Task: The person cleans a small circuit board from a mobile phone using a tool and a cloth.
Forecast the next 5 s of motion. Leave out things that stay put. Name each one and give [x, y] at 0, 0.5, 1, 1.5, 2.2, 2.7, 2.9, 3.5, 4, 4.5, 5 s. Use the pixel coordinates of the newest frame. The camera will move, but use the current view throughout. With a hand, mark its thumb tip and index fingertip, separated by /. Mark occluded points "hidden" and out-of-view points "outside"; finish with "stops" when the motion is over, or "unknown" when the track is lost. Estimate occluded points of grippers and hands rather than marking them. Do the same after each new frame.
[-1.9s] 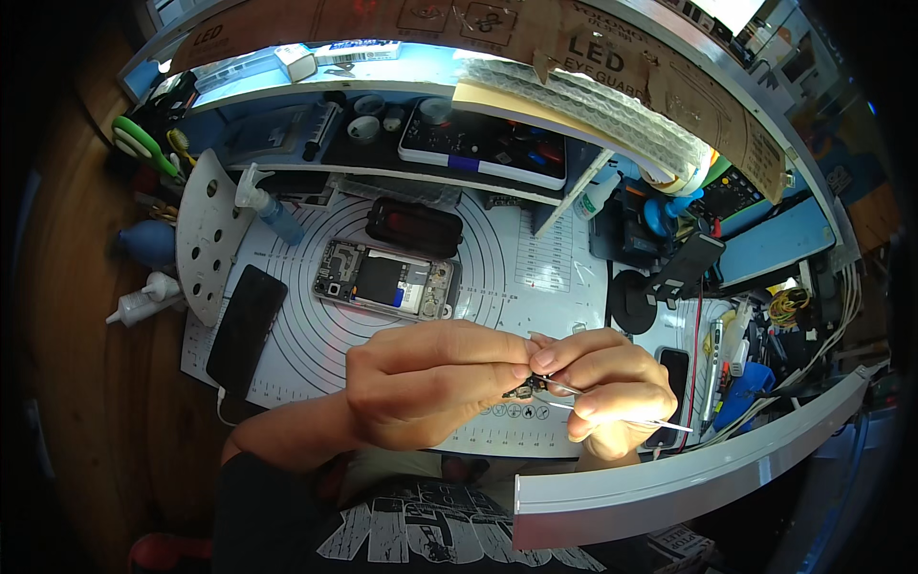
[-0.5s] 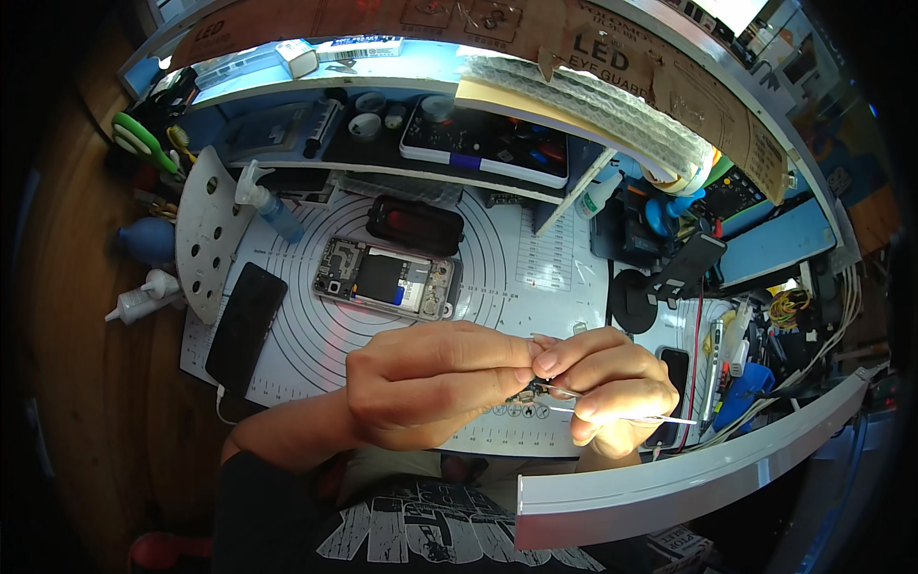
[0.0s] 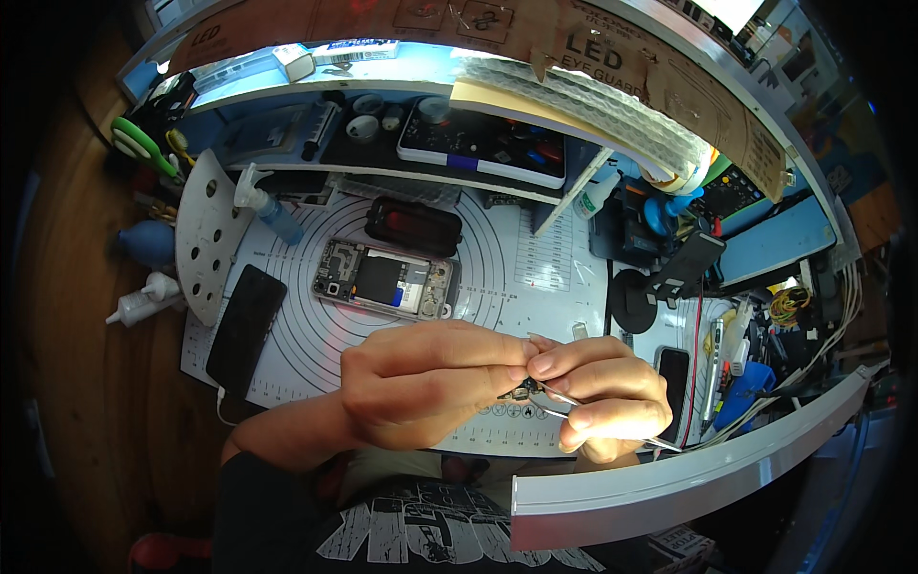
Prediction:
curved metal tweezers: [608, 428] [616, 423] [616, 423] [617, 418] [615, 414] [615, 415] [615, 414] [618, 412] [618, 410] [618, 412] [614, 417]

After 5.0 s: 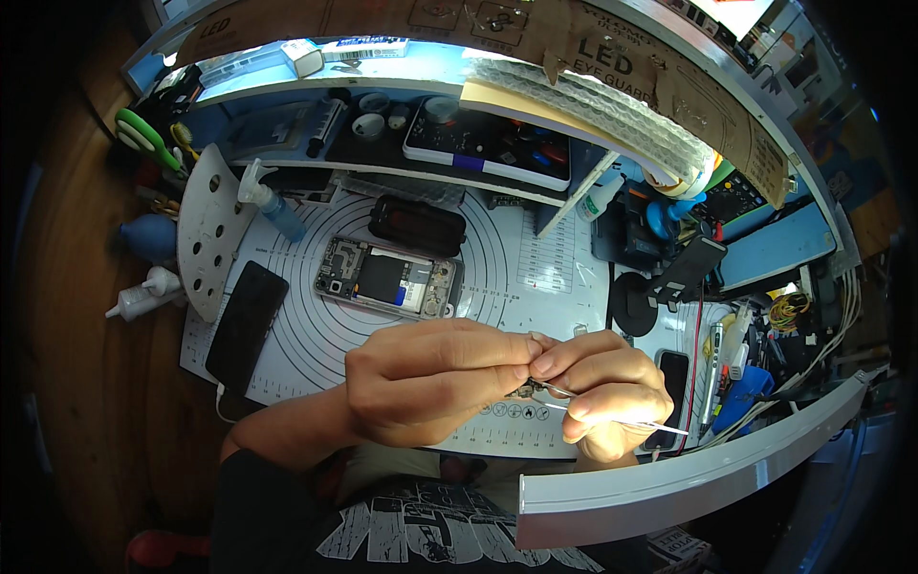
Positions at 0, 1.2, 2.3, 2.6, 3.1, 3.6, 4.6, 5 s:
small circuit board: [528, 387] [529, 386] [529, 386] [529, 385] [531, 370] [520, 353] [540, 362] [534, 349]
curved metal tweezers: [617, 418] [626, 411] [624, 413] [628, 411] [658, 376] [634, 390] [617, 415] [610, 411]
left hand: [514, 380]/[511, 375] [512, 376]/[512, 373] [513, 374]/[513, 374] [513, 377]/[513, 375] [505, 370]/[502, 361] [485, 344]/[491, 344] [506, 363]/[523, 355] [503, 349]/[515, 345]
right hand: [553, 424]/[568, 409] [555, 431]/[574, 406] [554, 432]/[571, 407] [550, 430]/[573, 407] [626, 385]/[632, 356] [580, 369]/[612, 353] [564, 389]/[593, 388] [557, 376]/[586, 371]

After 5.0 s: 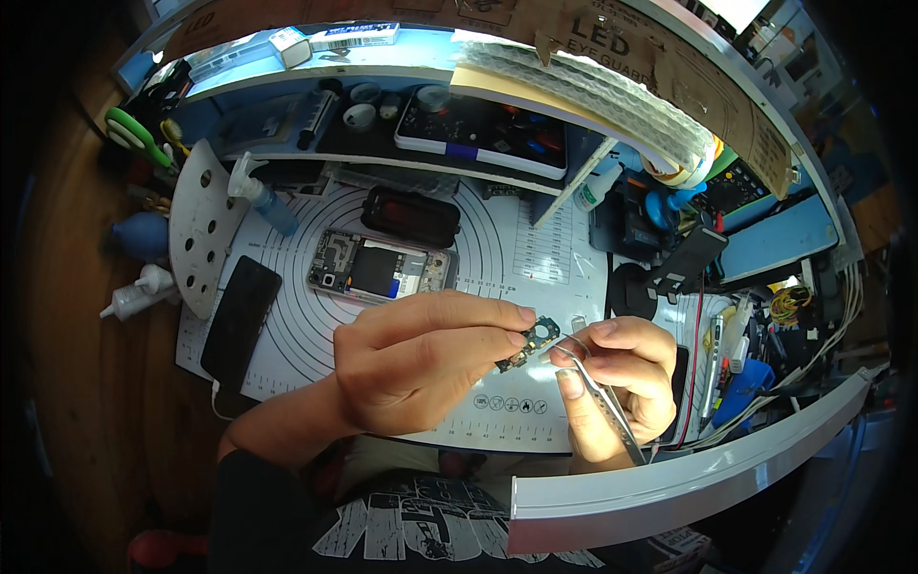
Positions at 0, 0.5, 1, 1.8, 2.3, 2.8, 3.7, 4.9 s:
small circuit board: [529, 343] [530, 339] [469, 224] [425, 174] [447, 176] [420, 153] [434, 153] [347, 133]
curved metal tweezers: [608, 408] [605, 416] [559, 260] [509, 277] stops
left hand: [497, 342]/[509, 338] [490, 340]/[507, 336] [465, 233]/[464, 220] [407, 173]/[410, 163] [431, 176]/[435, 166] [393, 153]/[411, 146] [410, 158]/[428, 138] [338, 137]/[351, 129]
right hand: [553, 370]/[583, 366] [529, 378]/[579, 374] [551, 290]/[556, 283] [551, 210]/[550, 198] [551, 160]/[558, 161] [562, 128]/[571, 125] [517, 181]/[517, 140] [561, 181]/[560, 155]

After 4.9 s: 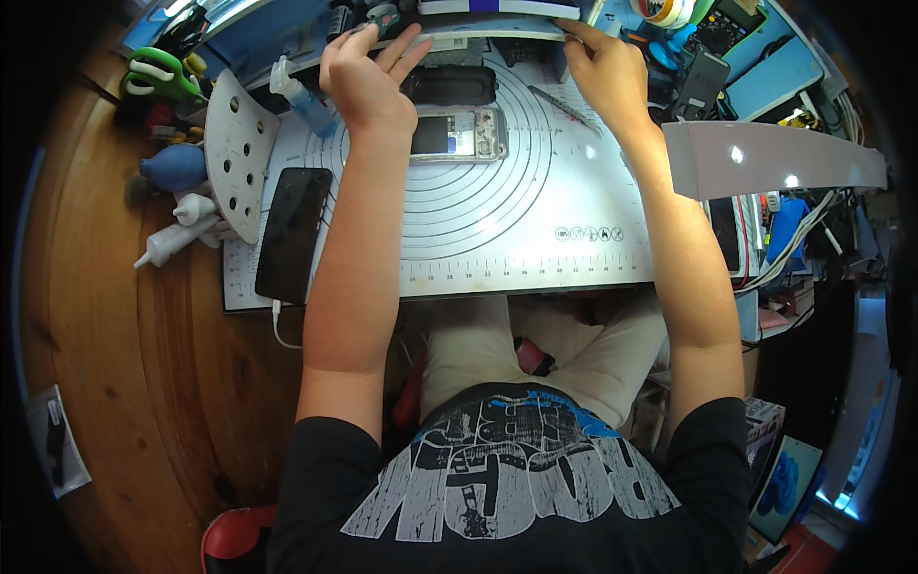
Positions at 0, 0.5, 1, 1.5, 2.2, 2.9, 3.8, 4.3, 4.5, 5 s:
small circuit board: [376, 24] [366, 45] [357, 51] [366, 50] [367, 48] [369, 53] [410, 24] [542, 82] [543, 92] [618, 148]
curved metal tweezers: [565, 109] [565, 109] [565, 109] [565, 109] [565, 109] [565, 109] [565, 109] [570, 96] [605, 54] [689, 80]
white plastic parts tray with purple latch: [499, 4] [489, 1] [481, 44] [500, 75] [503, 87] [505, 38] outside stops
left hand: [369, 27]/[377, 23] [358, 47]/[354, 48] [356, 54]/[353, 56] [359, 53]/[359, 55] [358, 53]/[360, 54] [358, 56]/[360, 57] [405, 31]/[395, 32] [536, 90]/[532, 66] [540, 100]/[540, 79] [587, 150]/[598, 133]
right hand: [572, 39]/[564, 21] [538, 30]/[534, 17] [541, 76]/[547, 69] [552, 125]/[560, 113] [553, 137]/[563, 126] [558, 82]/[565, 73] [585, 84]/[589, 83] [588, 118]/[583, 106] [596, 89]/[591, 75] [621, 94]/[629, 78]

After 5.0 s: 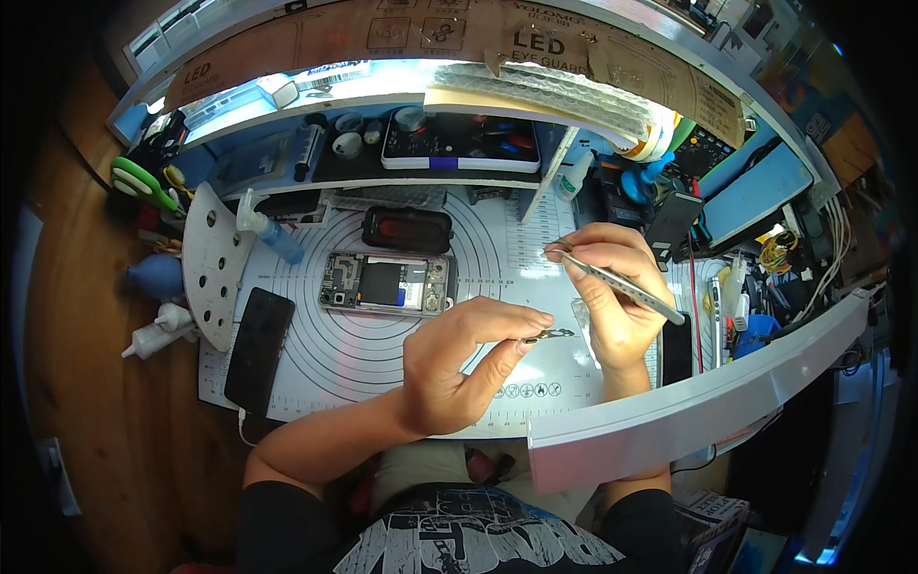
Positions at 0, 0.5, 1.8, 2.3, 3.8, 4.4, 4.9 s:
small circuit board: [546, 336] [528, 332] [523, 350] [524, 351] [518, 333] stops
curved metal tweezers: [624, 287] [617, 361] [604, 364] [609, 361] [597, 361] stops
left hand: [516, 335]/[526, 323] [508, 335]/[513, 318] [504, 339]/[512, 326] [504, 339]/[512, 330] [505, 327]/[504, 321] stops
right hand: [566, 265]/[575, 251] [558, 365]/[576, 356] [552, 380]/[573, 366] [557, 380]/[576, 366] [550, 369]/[562, 360] [545, 373]/[559, 361] [536, 370]/[554, 358]

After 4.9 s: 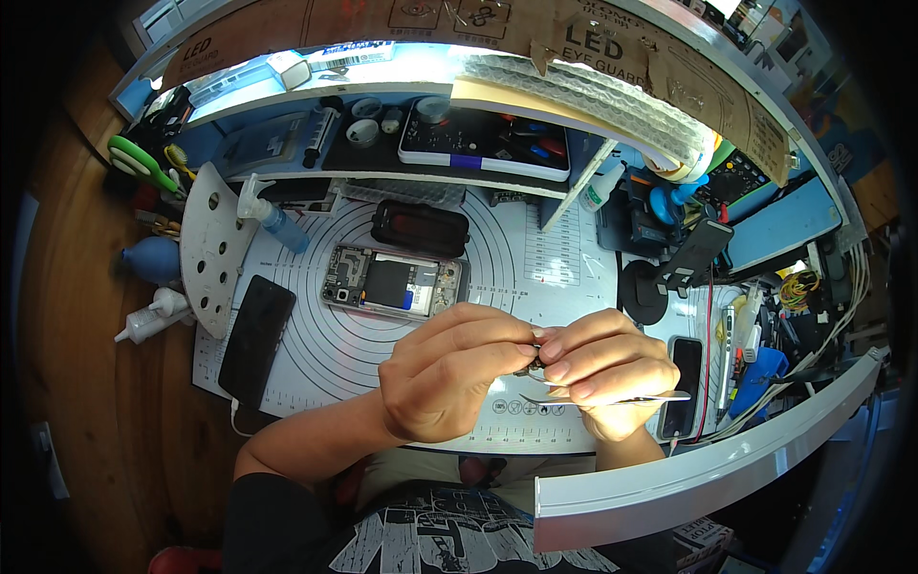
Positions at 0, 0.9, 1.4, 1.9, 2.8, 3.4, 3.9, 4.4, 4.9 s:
left hand: [513, 352]/[523, 346] [513, 349]/[521, 343] [513, 354]/[524, 348] [512, 355]/[523, 349] [510, 354]/[521, 348] [514, 364]/[523, 356] [515, 366]/[523, 358] [504, 353]/[515, 359] [503, 356]/[516, 364]
right hand: [546, 402]/[566, 393] [551, 402]/[562, 391] [561, 410]/[568, 392] [571, 413]/[578, 390] [571, 410]/[574, 389] [570, 415]/[580, 400] [563, 417]/[580, 403] [569, 413]/[583, 402] [576, 418]/[585, 407]

